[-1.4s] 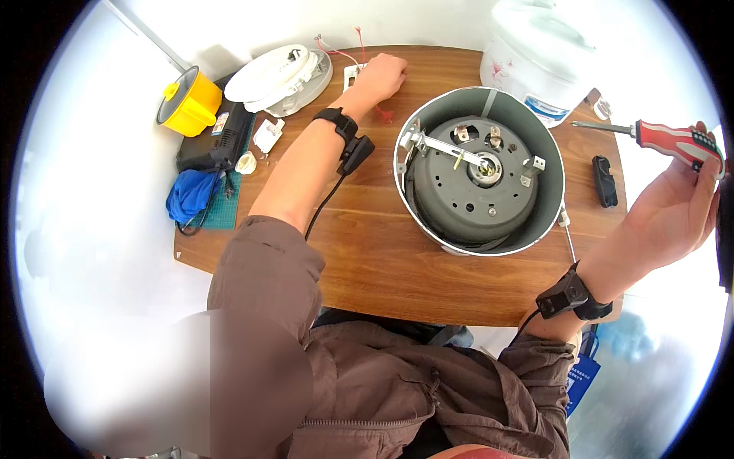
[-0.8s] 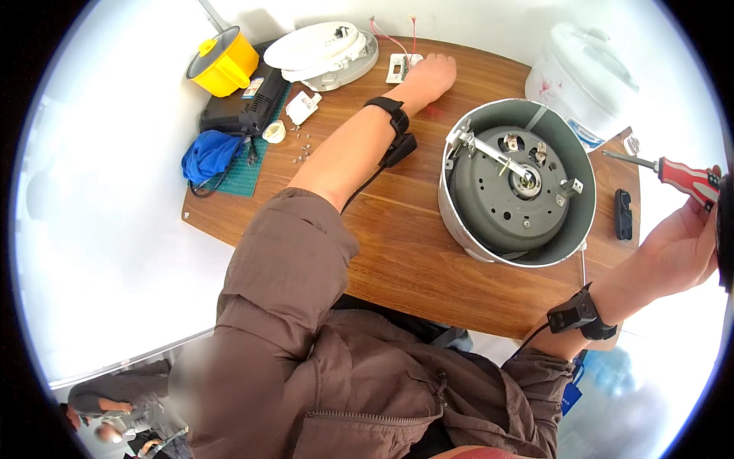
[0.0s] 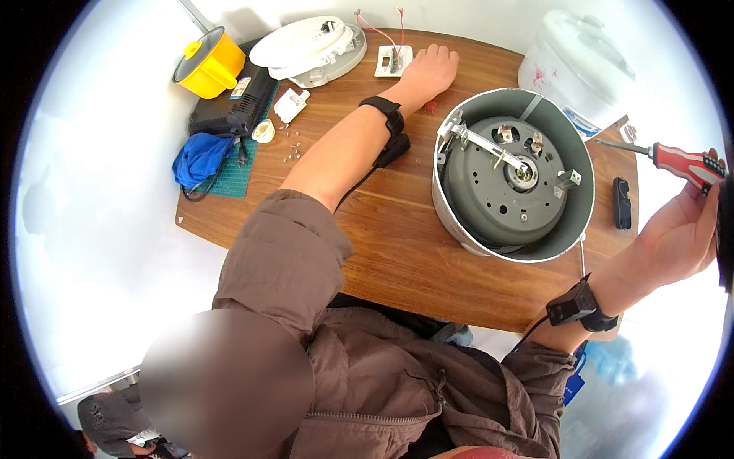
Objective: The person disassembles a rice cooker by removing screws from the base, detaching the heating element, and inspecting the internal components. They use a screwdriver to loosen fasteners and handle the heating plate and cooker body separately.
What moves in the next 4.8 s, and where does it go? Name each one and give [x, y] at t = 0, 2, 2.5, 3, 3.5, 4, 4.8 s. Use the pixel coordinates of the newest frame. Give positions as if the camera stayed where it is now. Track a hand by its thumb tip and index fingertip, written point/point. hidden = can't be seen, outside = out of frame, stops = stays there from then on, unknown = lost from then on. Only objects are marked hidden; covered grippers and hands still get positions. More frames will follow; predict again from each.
stars-and-stripes screwdriver: [673, 160] [671, 165] [662, 178] [652, 193] [651, 205] [615, 198] [590, 197]
open rice cooker body: [513, 176] [513, 176] [516, 176] [519, 177] [525, 178] [543, 187] [517, 173]
loose red wire: [431, 104] [420, 83] stops
left hand: [448, 68]/[448, 62] [413, 101]/[419, 95] [436, 133]/[442, 114] [428, 145]/[435, 119] [432, 151]/[436, 127] [407, 128]/[428, 101] [441, 178]/[455, 160]

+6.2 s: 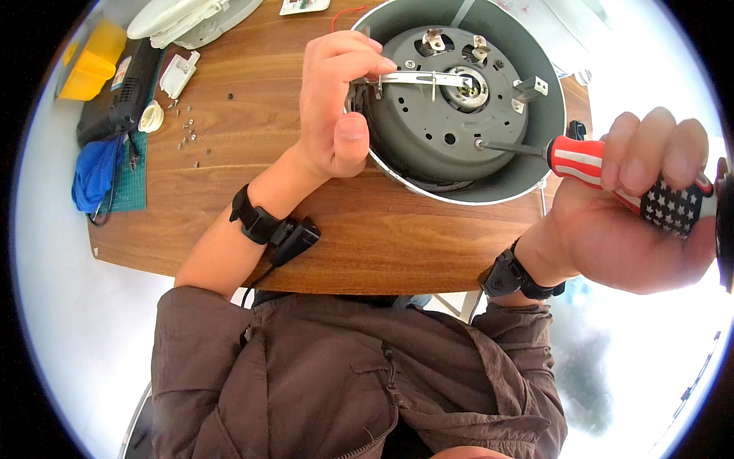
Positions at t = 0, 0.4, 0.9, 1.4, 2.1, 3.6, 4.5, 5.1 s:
stars-and-stripes screwdriver: [592, 163] [570, 126] [577, 97] [586, 117] [598, 93] [604, 82] [575, 87] [591, 98]
open rice cooker body: [459, 101] [448, 97] [446, 94] [452, 86] [461, 93] [460, 91] [449, 99] [452, 97]
small silver screw: [479, 143] [481, 145] [482, 141] [487, 133] [476, 139] [472, 139] [462, 136] [463, 135]
left hand: [361, 119]/[386, 62] [371, 119]/[393, 69] [371, 117]/[395, 69] [385, 115]/[401, 73] [371, 117]/[386, 79] [372, 120]/[383, 78] [365, 115]/[380, 77] [365, 115]/[381, 77]
right hand: [697, 243]/[686, 228] [708, 204]/[692, 191] [714, 168]/[693, 155] unknown

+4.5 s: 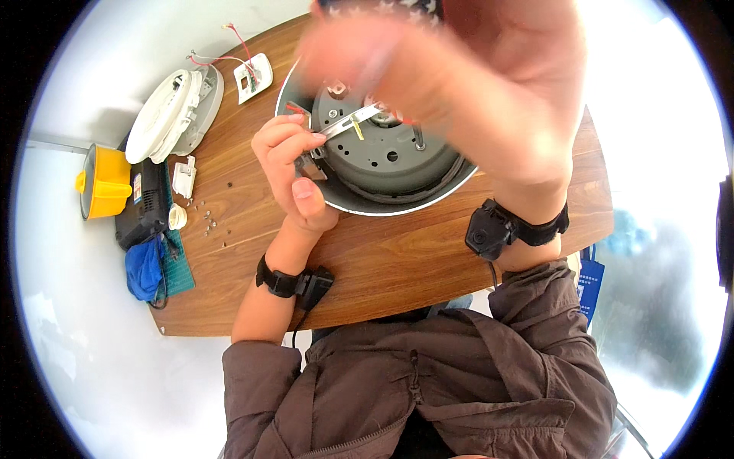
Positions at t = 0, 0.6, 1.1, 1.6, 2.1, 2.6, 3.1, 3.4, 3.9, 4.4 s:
stars-and-stripes screwdriver: [396, 80] [418, 78] [424, 74] [412, 87] [460, 106] [512, 74] [530, 92] [541, 82] [589, 68] [553, 32]
open rice cooker body: [378, 126] [384, 121] [386, 118] [384, 114] [408, 109] stops
small silver screw: [420, 147] [417, 149] [407, 152] [409, 154] [477, 146] [499, 145] [475, 138] [477, 137] hidden hidden
left hand: [306, 179]/[316, 136] [306, 179]/[317, 135] [308, 181]/[318, 137] [308, 178]/[319, 134] [372, 150]/[386, 120] [430, 141]/[434, 112] [443, 134]/[432, 125] [447, 136]/[435, 124] [450, 136]/[444, 121] [428, 132]/[422, 119]
right hand: [379, 74]/[312, 32] [391, 74]/[316, 20] [427, 55]/outside [437, 54]/outside [417, 65]/[344, 2] [498, 51]/outside [536, 70]/outside [532, 81]/[499, 1] unknown

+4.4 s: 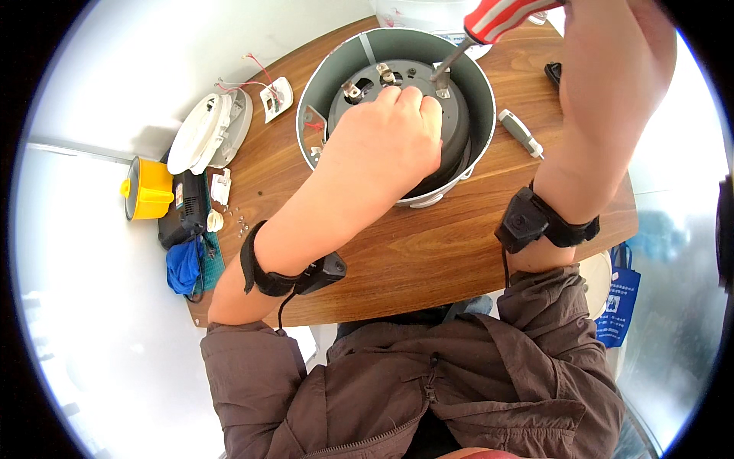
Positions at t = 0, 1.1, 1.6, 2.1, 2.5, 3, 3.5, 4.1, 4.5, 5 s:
stars-and-stripes screwdriver: [493, 18] [388, 27] [365, 31] [382, 24] [357, 32] [379, 24] [368, 27] [389, 14] [324, 40] [352, 19]
small silver screw: hidden [388, 77] [375, 82] [377, 81] [365, 86] [374, 82] [370, 84] [382, 81] [367, 85] [377, 81]
left hand: [421, 139]/[411, 127] [345, 116]/[337, 107] [317, 122]/[319, 116] [318, 124]/[319, 118] [317, 124]/[318, 118] [316, 123]/[318, 118] [315, 123]/[318, 118] [316, 124]/[318, 118] [322, 124]/[324, 119] [331, 124]/[331, 118]

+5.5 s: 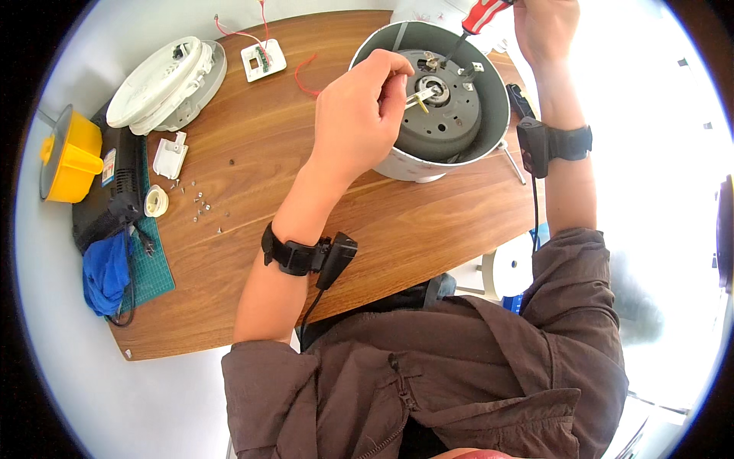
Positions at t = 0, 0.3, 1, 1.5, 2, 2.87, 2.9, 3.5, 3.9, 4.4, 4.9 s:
stars-and-stripes screwdriver: [477, 17] [473, 20] [475, 22] [463, 23] [477, 26] [487, 26] [489, 26] [481, 24] stops
open rice cooker body: [429, 101] [428, 101] [422, 102] [414, 100] [420, 102] stops
right hand: outside outside outside outside outside [496, 4]/outside [496, 4]/outside [497, 7]/outside [495, 3]/outside [491, 14]/outside [501, 11]/outside

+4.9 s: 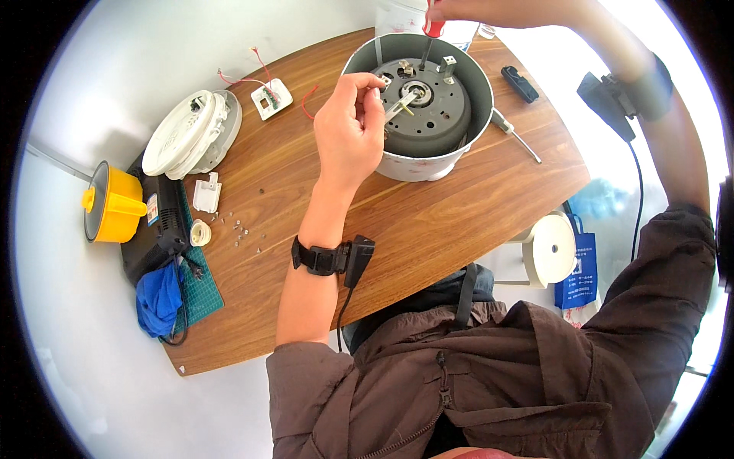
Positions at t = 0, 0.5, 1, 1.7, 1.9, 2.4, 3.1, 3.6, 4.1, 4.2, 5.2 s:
stars-and-stripes screwdriver: [434, 25] [442, 20] [436, 25] [421, 25] [428, 21] [432, 27] [473, 0] [431, 14] outside outside [477, 22]
small silver screw: [421, 68] [422, 68] [426, 69] [414, 70] [417, 69] [423, 68] [434, 38] hidden hidden hidden hidden
left hand: [375, 93]/[379, 85] [373, 92]/[377, 86] [378, 90]/[384, 85] [374, 91]/[379, 86] [375, 92]/[380, 88] [372, 94]/[377, 87] [359, 67]/[359, 50] [341, 75]/[342, 63] [210, 256]/[205, 251] [216, 251]/[211, 247] [218, 216]/[212, 201]
right hand: [443, 3]/outside outside outside outside outside [437, 1]/outside outside outside outside stops

